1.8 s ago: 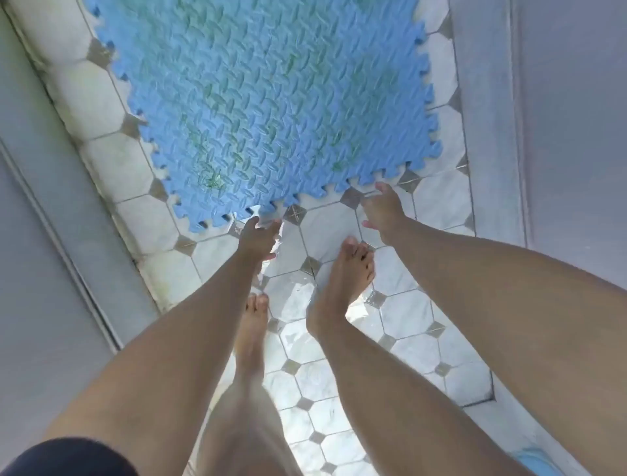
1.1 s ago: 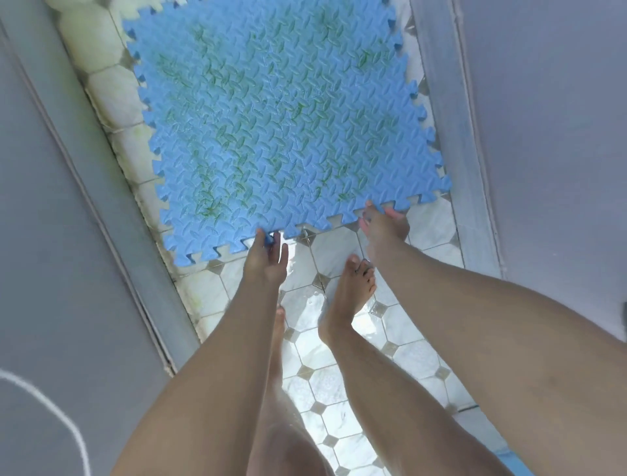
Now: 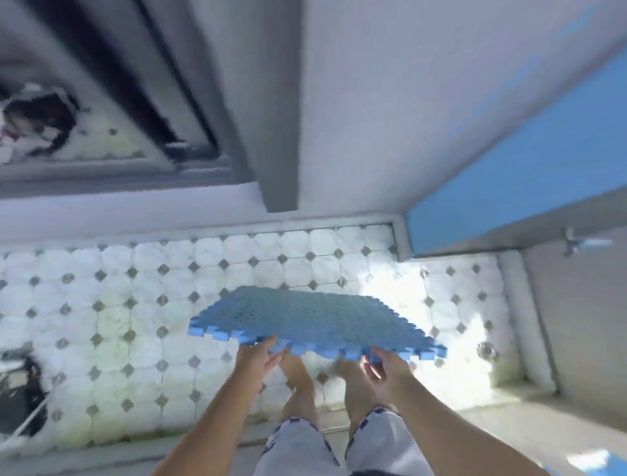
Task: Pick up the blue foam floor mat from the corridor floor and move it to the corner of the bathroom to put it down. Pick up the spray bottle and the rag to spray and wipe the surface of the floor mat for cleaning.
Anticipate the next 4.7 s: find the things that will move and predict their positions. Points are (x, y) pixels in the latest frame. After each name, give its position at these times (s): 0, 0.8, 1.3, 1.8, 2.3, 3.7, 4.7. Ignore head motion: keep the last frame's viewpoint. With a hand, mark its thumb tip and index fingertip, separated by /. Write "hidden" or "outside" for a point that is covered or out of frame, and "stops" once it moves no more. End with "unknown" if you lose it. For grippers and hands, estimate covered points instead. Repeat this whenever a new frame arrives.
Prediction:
blue foam floor mat: (309, 316) (466, 343) (502, 326) (494, 323) (483, 322) (444, 325) (444, 325)
pink spray bottle: hidden outside hidden hidden hidden outside (451, 284)
dark gray and yellow rag: hidden outside outside hidden hidden outside (543, 369)
left hand: (278, 341)/(272, 336) (517, 330)/(501, 325) (551, 306)/(537, 299) (535, 311)/(513, 302) (526, 314)/(510, 306) outside (525, 308)/(523, 300)
right hand: (366, 354)/(370, 355) (583, 419)/(573, 429) (587, 390)/(583, 393) (553, 384)/(544, 383) (539, 392)/(533, 391) outside (565, 372)/(560, 369)

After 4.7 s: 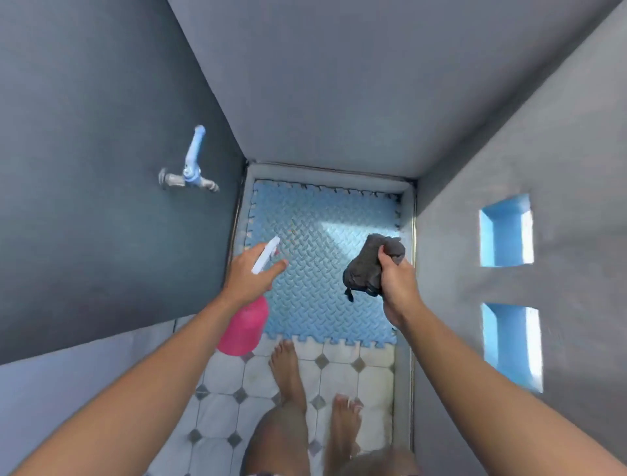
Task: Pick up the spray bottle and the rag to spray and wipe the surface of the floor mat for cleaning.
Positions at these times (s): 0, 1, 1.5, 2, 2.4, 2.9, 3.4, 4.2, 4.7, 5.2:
pink spray bottle: (245, 319) (239, 339) (236, 345) (234, 363) (226, 372) (224, 371) (230, 368) (234, 363) (238, 360) (242, 355)
dark gray and yellow rag: (370, 265) (325, 255) (318, 253) stops
left hand: (286, 262)/(276, 256) (270, 301)/(257, 309) (259, 300)/(250, 311) (258, 316)/(240, 331) (252, 325)/(239, 337) (277, 339)/(274, 333) (268, 332)/(252, 341) (267, 325)/(250, 333) (264, 316)/(255, 325) (267, 312)/(254, 326)
right hand: (377, 249)/(372, 247) (327, 252)/(327, 255) (321, 246)/(323, 250) stops

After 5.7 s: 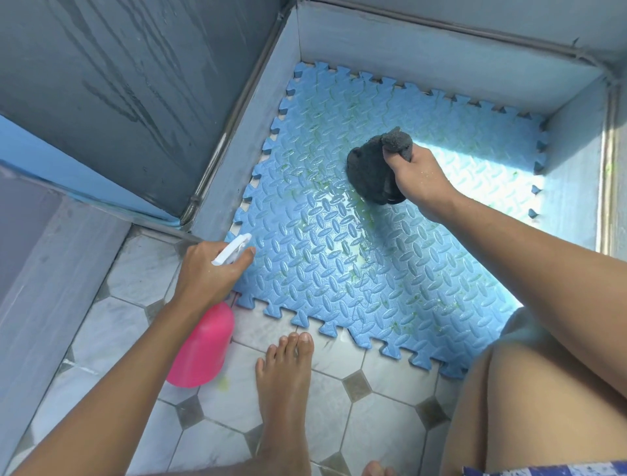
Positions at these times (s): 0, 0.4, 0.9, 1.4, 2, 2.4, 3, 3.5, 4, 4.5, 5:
pink spray bottle: (203, 341) (195, 352) (179, 352) (189, 351) (225, 330) (233, 314) (289, 269) (295, 277) (306, 287) (296, 281) (279, 306)
dark gray and yellow rag: (377, 167) (337, 152) (259, 281) (277, 265) (345, 215) (347, 239) (529, 201) (518, 199) (514, 205) (511, 210) (505, 211)
left hand: (253, 249)/(220, 272) (248, 259)/(209, 282) (220, 257)/(215, 277) (243, 260)/(235, 274) (296, 264)/(264, 272) (315, 250)/(291, 267) (393, 253)/(350, 245) (387, 233)/(351, 240) (406, 269)/(363, 252) (404, 301)/(360, 285) (375, 301)/(334, 282)
right hand: (384, 143)/(379, 158) (339, 144)/(334, 144) (283, 320)/(248, 302) (293, 305)/(266, 279) (353, 254)/(335, 224) (373, 260)/(350, 253) (551, 210)/(538, 205) (538, 217)/(521, 207) (534, 217)/(524, 205) (523, 221)/(514, 208) (517, 223)/(510, 206)

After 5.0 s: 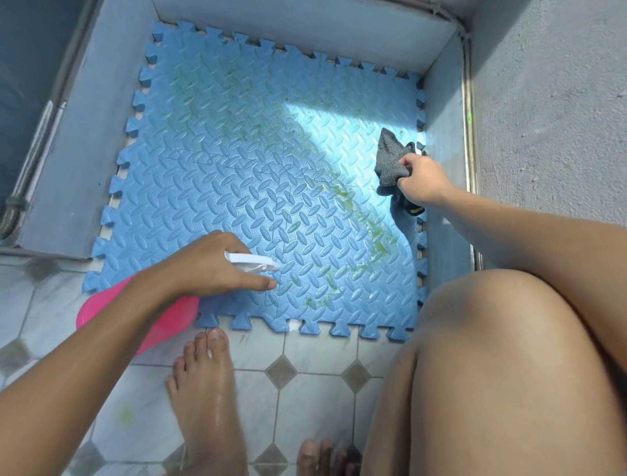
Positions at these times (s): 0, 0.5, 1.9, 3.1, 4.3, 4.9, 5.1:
pink spray bottle: (162, 314) (159, 327) (162, 322) (197, 262) (247, 150) (235, 161) (233, 159)
dark gray and yellow rag: (396, 170) (394, 177) (340, 183) (395, 190) (395, 168) stops
left hand: (276, 282)/(230, 272) (275, 297)/(231, 282) (261, 240)/(215, 244) (290, 183)/(249, 193) (325, 81)/(290, 86) (313, 94)/(277, 102) (306, 92)/(275, 105)
right hand: (407, 179)/(400, 164) (402, 189)/(397, 176) (332, 222)/(328, 203) (390, 193)/(401, 196) (392, 148)/(407, 152) stops

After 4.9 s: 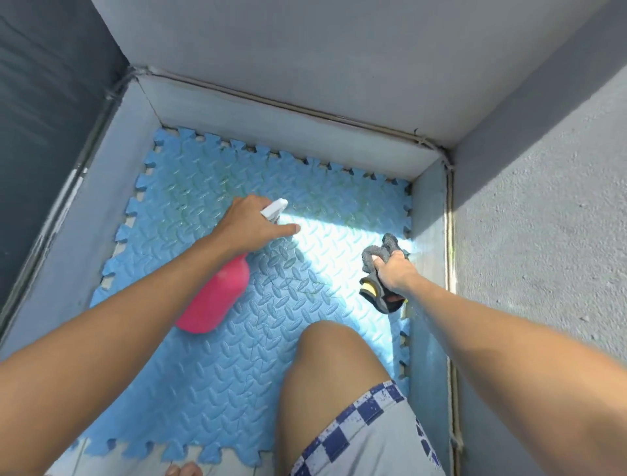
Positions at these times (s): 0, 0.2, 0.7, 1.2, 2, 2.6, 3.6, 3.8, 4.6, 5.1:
pink spray bottle: (216, 292) (213, 291) (229, 280) (229, 283) (201, 296) (166, 330) (147, 337) (136, 351) (105, 358) (120, 335)
dark gray and yellow rag: (380, 275) (380, 275) (381, 274) (379, 270) (382, 185) (364, 198) (311, 168) stops
left hand: (298, 224)/(263, 230) (292, 223)/(261, 234) (309, 209)/(269, 217) (313, 216)/(271, 224) (279, 221)/(246, 227) (256, 256)/(211, 263) (217, 237)/(180, 257) (204, 243)/(164, 267) (154, 238)/(116, 272) (164, 219)/(135, 244)
right hand: (377, 257)/(394, 257) (377, 256)/(394, 257) (377, 257)/(394, 258) (376, 257)/(390, 260) (382, 206)/(383, 183) (347, 220)/(352, 206) (306, 183)/(306, 162) (297, 168)/(317, 149) (294, 177)/(310, 161) (293, 177)/(309, 161)

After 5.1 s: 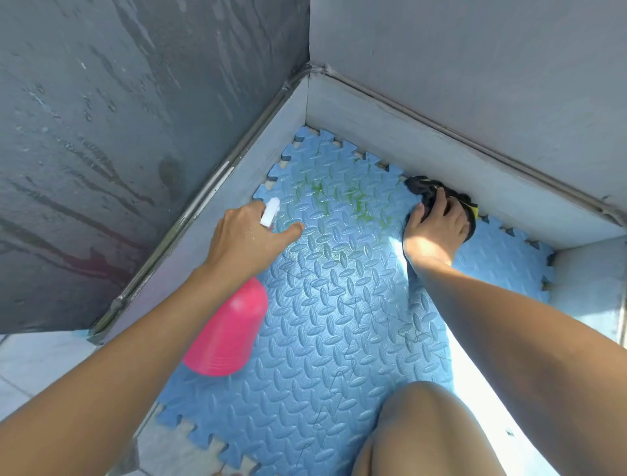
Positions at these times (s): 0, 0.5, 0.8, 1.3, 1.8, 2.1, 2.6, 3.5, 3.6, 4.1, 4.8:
pink spray bottle: (230, 322) (228, 306) (231, 305) (240, 302) (240, 311) (241, 314) (231, 333) (209, 347) (210, 346) (209, 344) (186, 353)
left hand: (303, 218)/(267, 233) (292, 197)/(261, 225) (302, 198)/(266, 223) (296, 188)/(265, 218) (320, 214)/(284, 232) (329, 224)/(288, 240) (326, 257)/(287, 264) (284, 242)/(250, 266) (281, 240)/(248, 265) (272, 237)/(238, 256) (260, 246)/(227, 270)

